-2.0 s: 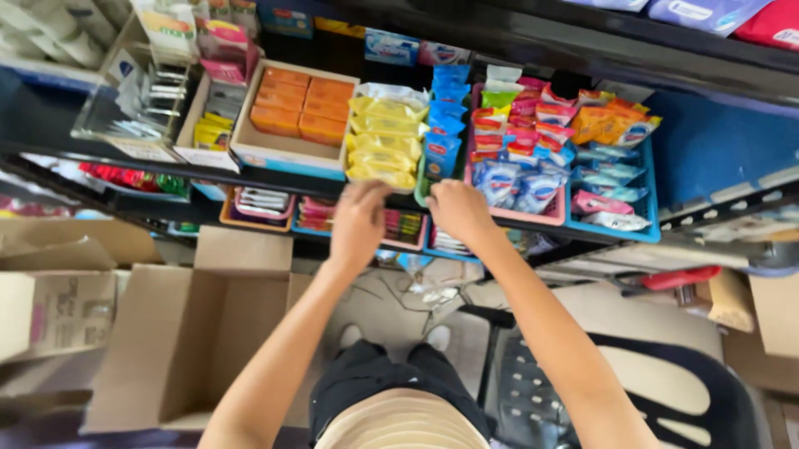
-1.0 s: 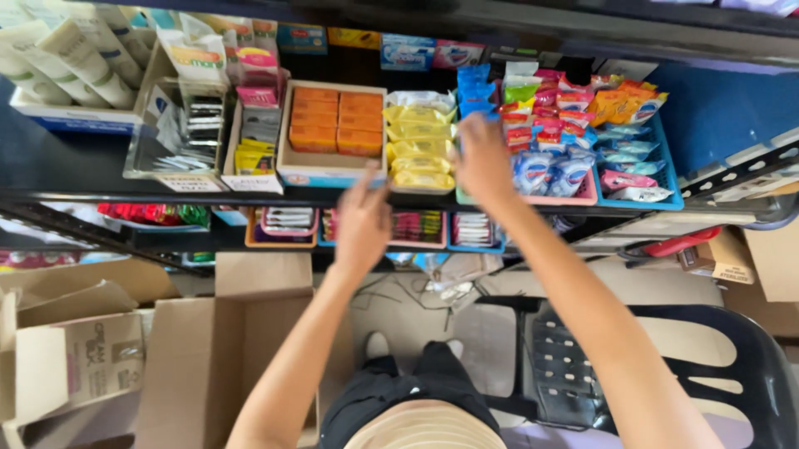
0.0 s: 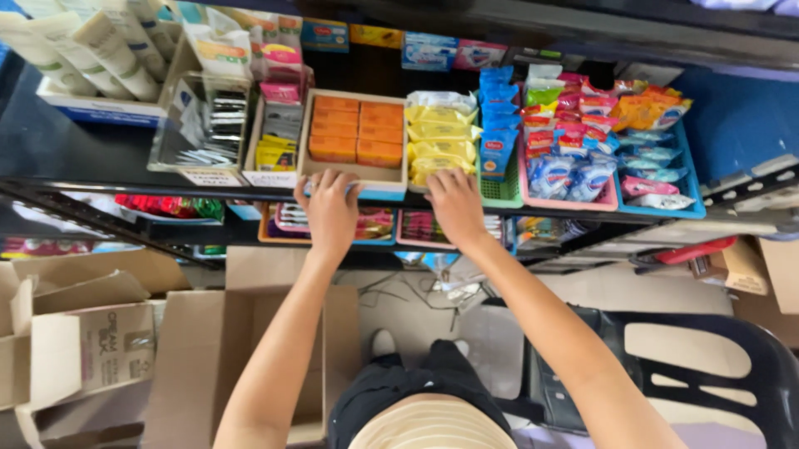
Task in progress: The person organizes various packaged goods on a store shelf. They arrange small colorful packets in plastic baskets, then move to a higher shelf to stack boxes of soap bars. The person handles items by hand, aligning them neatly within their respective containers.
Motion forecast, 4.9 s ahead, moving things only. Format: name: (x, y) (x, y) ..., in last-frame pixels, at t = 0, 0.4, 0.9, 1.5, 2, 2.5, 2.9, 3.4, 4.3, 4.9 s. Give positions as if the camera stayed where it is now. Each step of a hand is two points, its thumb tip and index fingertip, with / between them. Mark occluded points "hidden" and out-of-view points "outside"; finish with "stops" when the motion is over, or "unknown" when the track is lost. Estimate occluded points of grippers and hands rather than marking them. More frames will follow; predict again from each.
white pouch with orange and green print: (222, 51) (222, 51) (222, 51) (222, 51) (222, 51) (222, 51) (222, 51) (222, 51) (222, 51) (215, 29)
left hand: (359, 186)/(355, 182) (361, 186)/(357, 178) (360, 187)/(356, 179) (311, 196)/(307, 177) (279, 186)/(277, 175) (228, 185)/(211, 154) (232, 179)/(237, 158) (239, 176)/(200, 158) (249, 137)/(210, 128) (251, 149)/(203, 135)
right hand: (427, 197)/(429, 181) (433, 207)/(435, 189) (430, 194)/(432, 185) (472, 203)/(479, 194) (474, 211)/(487, 199) (472, 205)/(487, 195) (468, 203)/(484, 194) (360, 106)/(363, 95) (300, 39)/(307, 38) (222, 27)/outside

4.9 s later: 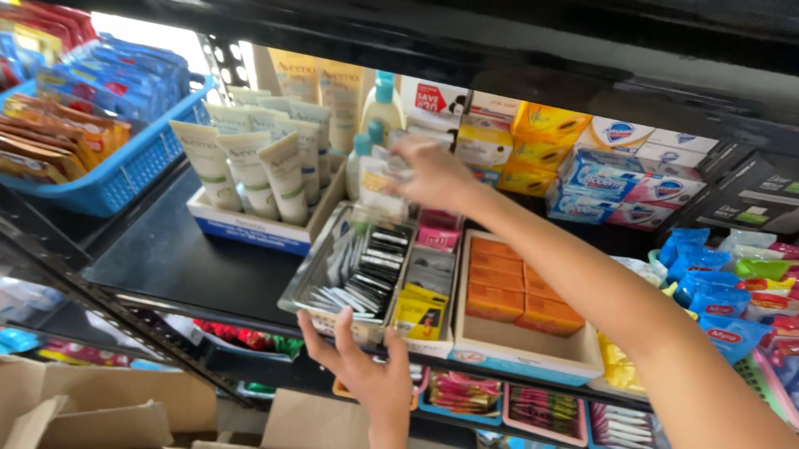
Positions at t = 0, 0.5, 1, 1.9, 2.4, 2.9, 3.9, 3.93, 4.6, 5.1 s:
white pouch with orange and green print: (381, 185) (383, 190) (375, 194) (412, 197) (412, 197) hidden hidden hidden hidden hidden
left hand: (389, 328)/(345, 309) (387, 336)/(343, 314) (393, 348)/(348, 324) (536, 419)/(495, 417) outside outside outside outside outside outside
right hand: (384, 181)/(393, 154) (379, 213)/(382, 162) (385, 189)/(367, 165) (611, 251)/(618, 219) outside outside outside outside outside outside

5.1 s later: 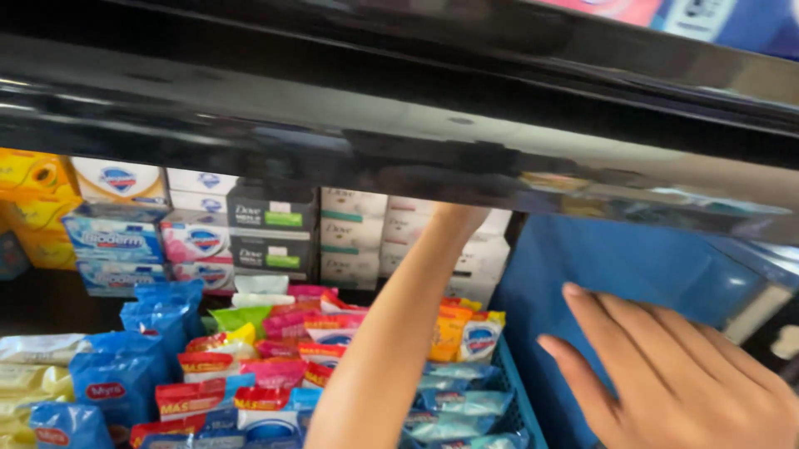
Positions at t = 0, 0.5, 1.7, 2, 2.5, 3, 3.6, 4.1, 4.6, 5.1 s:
white Dove soap box with navy label: hidden hidden (455, 227) (463, 263) (438, 271) (446, 270) stops
white Dove soap box with navy label: (492, 222) (492, 222) (492, 222) (492, 222) (492, 222) (450, 250) (451, 237) (454, 237) (418, 225) (436, 218)
left hand: (488, 177)/(491, 158) (488, 161)/(488, 142) (445, 225)/(441, 203) (453, 265)/(454, 247) (432, 296)/(437, 294) (424, 246)/(438, 231) (434, 224)/(440, 195) (427, 262)/(424, 206) (411, 277)/(417, 266) (418, 271)/(414, 255)
right hand: (563, 331)/(590, 287) (571, 334)/(586, 299) (565, 360)/(576, 344) (569, 382)/(579, 350) (564, 368)/(576, 354) (582, 354)/(590, 349) (569, 350)/(587, 353) (575, 347)/(589, 343) (436, 227)/(447, 219) (442, 233)/(443, 199)

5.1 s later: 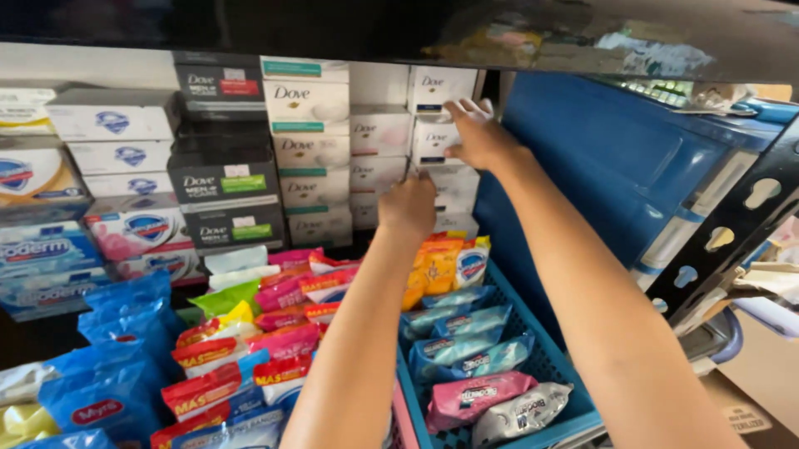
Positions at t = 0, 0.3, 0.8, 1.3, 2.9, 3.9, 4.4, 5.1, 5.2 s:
white Dove soap box with navy label: (438, 140) (437, 145) (444, 138) (452, 195) stops
white Dove soap box with navy label: (461, 60) (461, 60) (461, 60) (461, 60) hidden (431, 72) (445, 147) (435, 145) (435, 145)
left hand: (428, 198)/(421, 182) (431, 211)/(424, 190) (419, 205)/(420, 184) (426, 210)/(421, 183) (431, 202)/(421, 179) (435, 205)/(418, 190) (435, 205)/(418, 192) (434, 215)/(413, 208) (433, 198)/(416, 199)
right hand: (446, 155)/(443, 117) (447, 161)/(449, 123) (456, 140)/(458, 101) (461, 209)/(452, 177) (440, 88)/(446, 62) (444, 75)/(454, 61) (445, 138)/(439, 126) (454, 114)/(465, 105) (450, 126)/(462, 109)

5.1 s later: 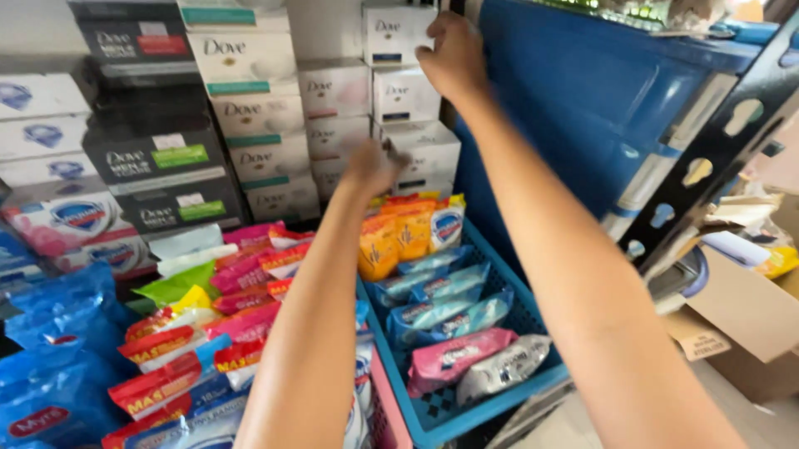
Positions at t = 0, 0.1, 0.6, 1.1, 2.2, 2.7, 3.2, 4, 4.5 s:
white Dove soap box with teal stripe: hidden hidden hidden hidden outside (257, 3) outside outside outside
white Dove soap box with teal stripe: hidden hidden hidden hidden hidden hidden hidden (194, 14) (281, 177)
left hand: (410, 169)/(388, 163) (407, 149)/(390, 153) (394, 156)/(383, 149) (286, 122)/(267, 92) (304, 118)/(229, 78) (247, 64)/(174, 47) (88, 47)/(10, 26) (34, 96)/outside outside
right hand: (420, 49)/(432, 35) (417, 64)/(429, 41) (348, 64)/(351, 47) (305, 100)/(314, 50) outside (295, 19)/outside (254, 16)/outside (243, 52)/(220, 1) (300, 188)/(284, 146)

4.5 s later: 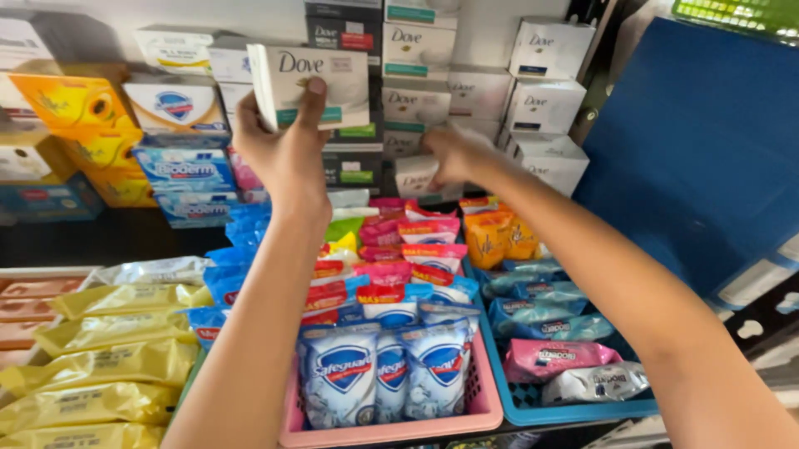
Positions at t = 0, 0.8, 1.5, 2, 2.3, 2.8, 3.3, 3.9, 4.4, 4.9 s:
white Dove soap box with teal stripe: (312, 87) (325, 95) (406, 126) (418, 164) stops
white Dove soap box with teal stripe: (422, 177) (405, 189) (421, 197) stops
white Dove soap box with teal stripe: (422, 11) (422, 11) (422, 11) (422, 11) (422, 11) (422, 11) (422, 11) (422, 11) (415, 18) (423, 32)
left hand: (316, 83)/(287, 88) (327, 90)/(295, 92) (400, 136)/(375, 117) (379, 172)/(375, 111) (377, 175)/(375, 114) (380, 179)/(379, 124) (379, 180)/(381, 127) stops
right hand: (434, 189)/(429, 152) (426, 187)/(418, 168) (419, 154)/(393, 101) (428, 181)/(425, 145) (435, 135)/(439, 126) (425, 143)/(425, 87) (427, 118)/(424, 74) (414, 95)/(422, 59) (420, 46)/(433, 8) (441, 64)/(457, 32)

